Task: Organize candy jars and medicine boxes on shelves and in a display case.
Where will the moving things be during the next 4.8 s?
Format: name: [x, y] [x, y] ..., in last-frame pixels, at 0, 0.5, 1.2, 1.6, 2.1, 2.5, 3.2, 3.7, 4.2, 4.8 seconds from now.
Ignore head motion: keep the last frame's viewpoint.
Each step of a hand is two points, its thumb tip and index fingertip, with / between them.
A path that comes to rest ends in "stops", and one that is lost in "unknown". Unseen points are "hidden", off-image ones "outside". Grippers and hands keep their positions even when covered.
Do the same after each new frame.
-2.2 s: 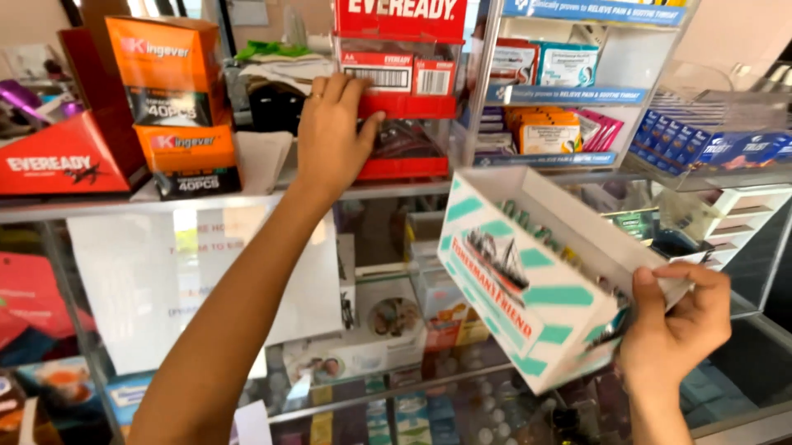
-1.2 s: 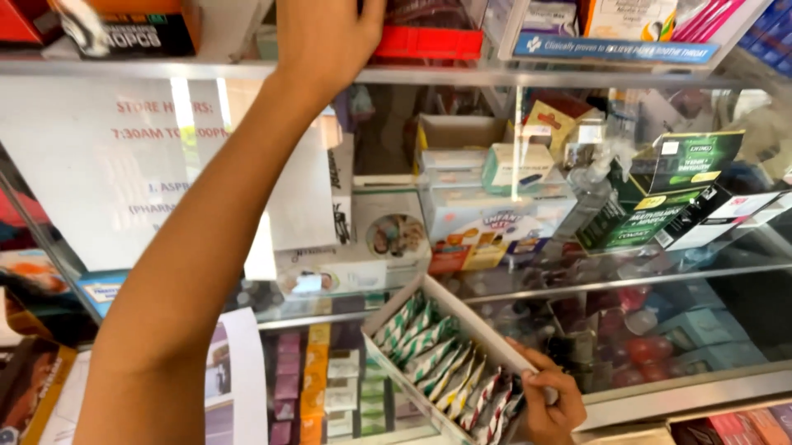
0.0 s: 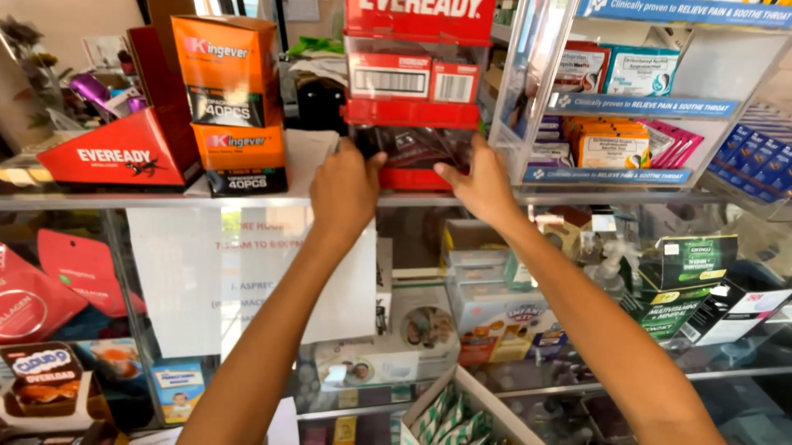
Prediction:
Fisherman's Friend open box: [460, 415] [460, 415] [460, 415] [460, 415] outside outside [590, 237] [520, 135] [503, 117] [499, 117]
red Eveready battery display: [413, 84] [383, 91] [384, 106] [374, 156] [374, 156] [374, 156] [374, 156] [374, 156] [374, 156] [385, 87]
left hand: [384, 158]/[353, 162] [358, 159]/[324, 158] [357, 162]/[325, 150] [414, 316]/[390, 255] outside outside [541, 224]/[462, 162] [496, 189]/[454, 139] [473, 176]/[455, 146] [405, 155]/[321, 91]
right hand: [438, 166]/[457, 138] [411, 171]/[432, 140] [415, 165]/[427, 139] [483, 279]/[474, 241] outside/[532, 427] outside [538, 275]/[588, 203] [511, 182]/[539, 147] [504, 168]/[535, 138] [461, 177]/[472, 133]

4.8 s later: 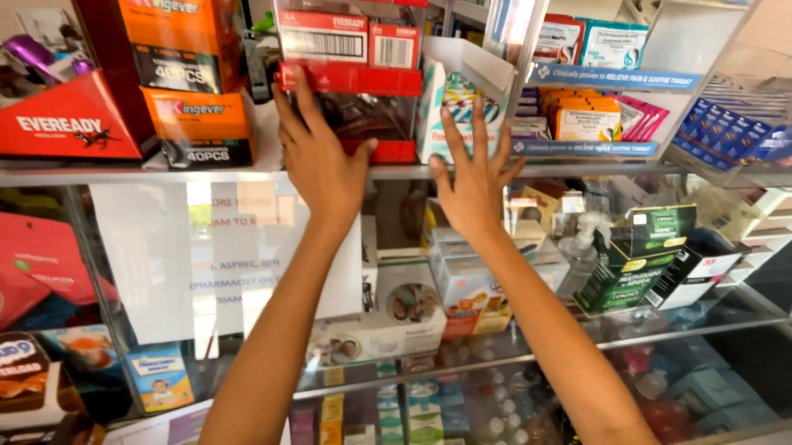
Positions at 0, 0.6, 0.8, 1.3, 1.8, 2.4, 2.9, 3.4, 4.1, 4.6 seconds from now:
Fisherman's Friend open box: [465, 101] [470, 119] [470, 119] hidden hidden hidden hidden hidden hidden hidden
red Eveready battery display: [351, 68] [374, 145] [374, 145] hidden hidden hidden hidden hidden hidden hidden
white and green Glucopro box: hidden hidden hidden outside outside outside outside outside outside [748, 400]
left hand: [373, 139]/[284, 71] [448, 176]/[427, 142] [567, 277]/[565, 271] outside outside outside outside outside outside [731, 400]/[673, 338]
right hand: [429, 162]/[440, 118] [488, 183]/[508, 139] [596, 300]/[595, 268] outside outside outside outside outside outside outside

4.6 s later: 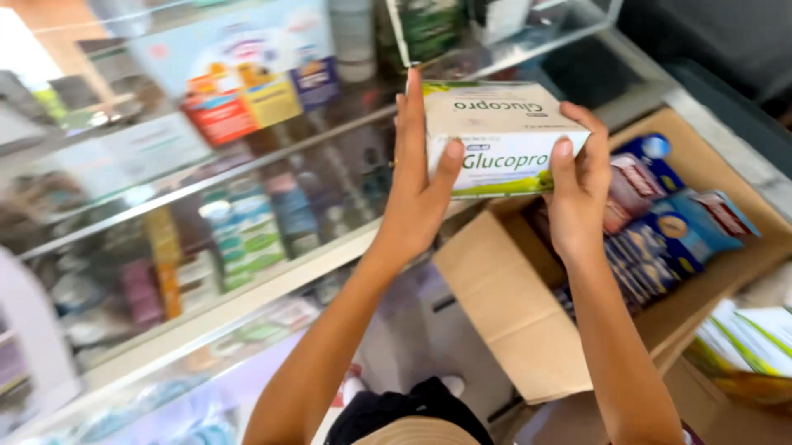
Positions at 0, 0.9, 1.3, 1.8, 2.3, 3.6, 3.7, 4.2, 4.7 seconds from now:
white and green Glucopro box: [497, 138] [458, 143] [534, 87] [590, 48] [609, 32] [610, 34] [608, 37] [604, 40] [579, 50]
left hand: [459, 145]/[413, 83] [442, 164]/[390, 111] [525, 118]/[499, 61] [583, 84]/[587, 31] [605, 67]/[611, 16] [608, 52]/[572, 4] [605, 53]/[569, 6] [599, 48]/outside [651, 113]/[645, 107]
right hand: [562, 140]/[565, 110] [499, 128]/[500, 109] [584, 86]/[585, 73] [633, 51]/[635, 48] [649, 28]/[662, 16] [639, 48]/[652, 33] [634, 54]/[650, 35] [639, 36]/[642, 34] [688, 140]/[698, 125]

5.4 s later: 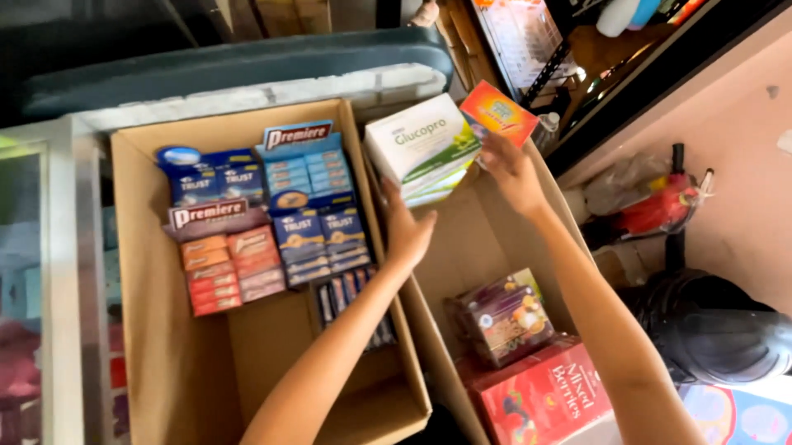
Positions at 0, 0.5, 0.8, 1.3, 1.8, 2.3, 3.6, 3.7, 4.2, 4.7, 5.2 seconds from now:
white and green Glucopro box: [423, 141] [443, 129] [372, 81] outside outside outside outside outside outside outside outside
left hand: [436, 210]/[386, 174] [463, 203]/[396, 155] [402, 188]/[296, 136] outside outside outside outside outside outside outside outside
right hand: [486, 156]/[487, 135] [492, 138]/[497, 116] [445, 96]/[461, 61] outside outside outside outside outside outside outside outside

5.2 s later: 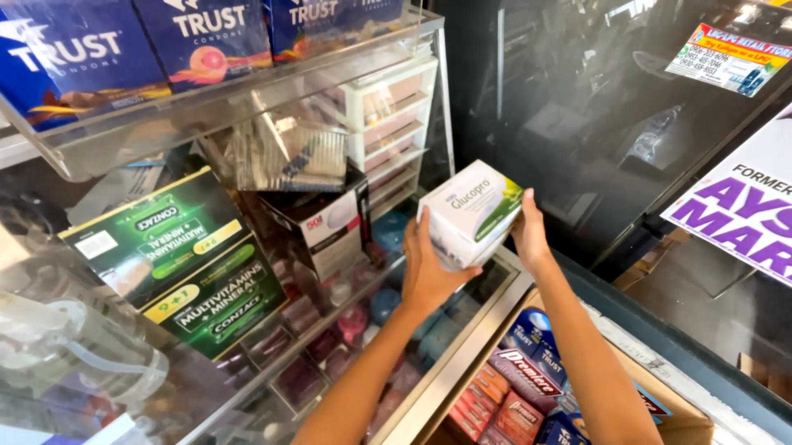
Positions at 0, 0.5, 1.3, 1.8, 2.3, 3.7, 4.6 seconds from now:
white and green Glucopro box: [471, 208] [473, 207] [470, 200] [482, 225] stops
white and green Glucopro box: outside outside outside outside outside outside [501, 158]
left hand: [478, 273]/[421, 208] [479, 274]/[420, 211] [477, 269]/[408, 209] [636, 377]/[615, 369] outside outside/[772, 368] [493, 212]/[463, 157]
right hand: [532, 192]/[504, 195] [532, 198]/[507, 199] [533, 198]/[512, 202] [678, 385]/[669, 364] outside outside [533, 149]/[524, 137]

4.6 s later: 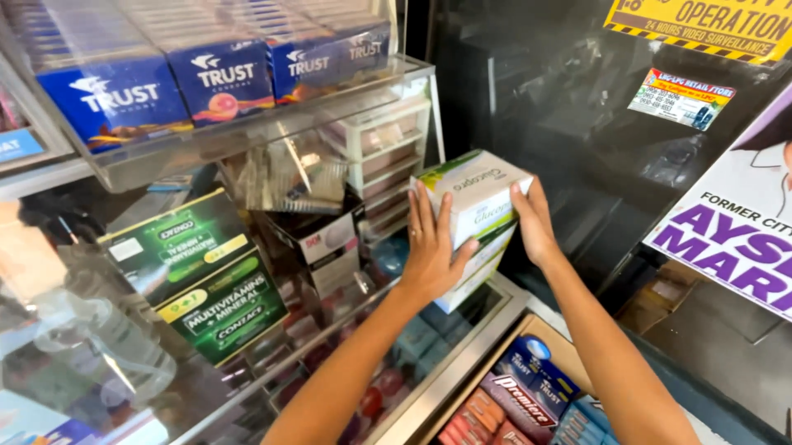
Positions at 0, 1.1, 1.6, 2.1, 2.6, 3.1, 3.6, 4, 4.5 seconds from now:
white and green Glucopro box: outside outside outside outside outside outside outside outside [610, 216]
left hand: [477, 243]/[445, 194] [477, 261]/[440, 208] [481, 265]/[434, 210] [710, 360]/[707, 346] outside outside outside outside [621, 240]/[573, 177]
right hand: [516, 184]/[510, 173] [520, 189]/[511, 174] [535, 189]/[523, 175] [706, 348]/[701, 318] outside outside outside outside [715, 224]/[670, 204]

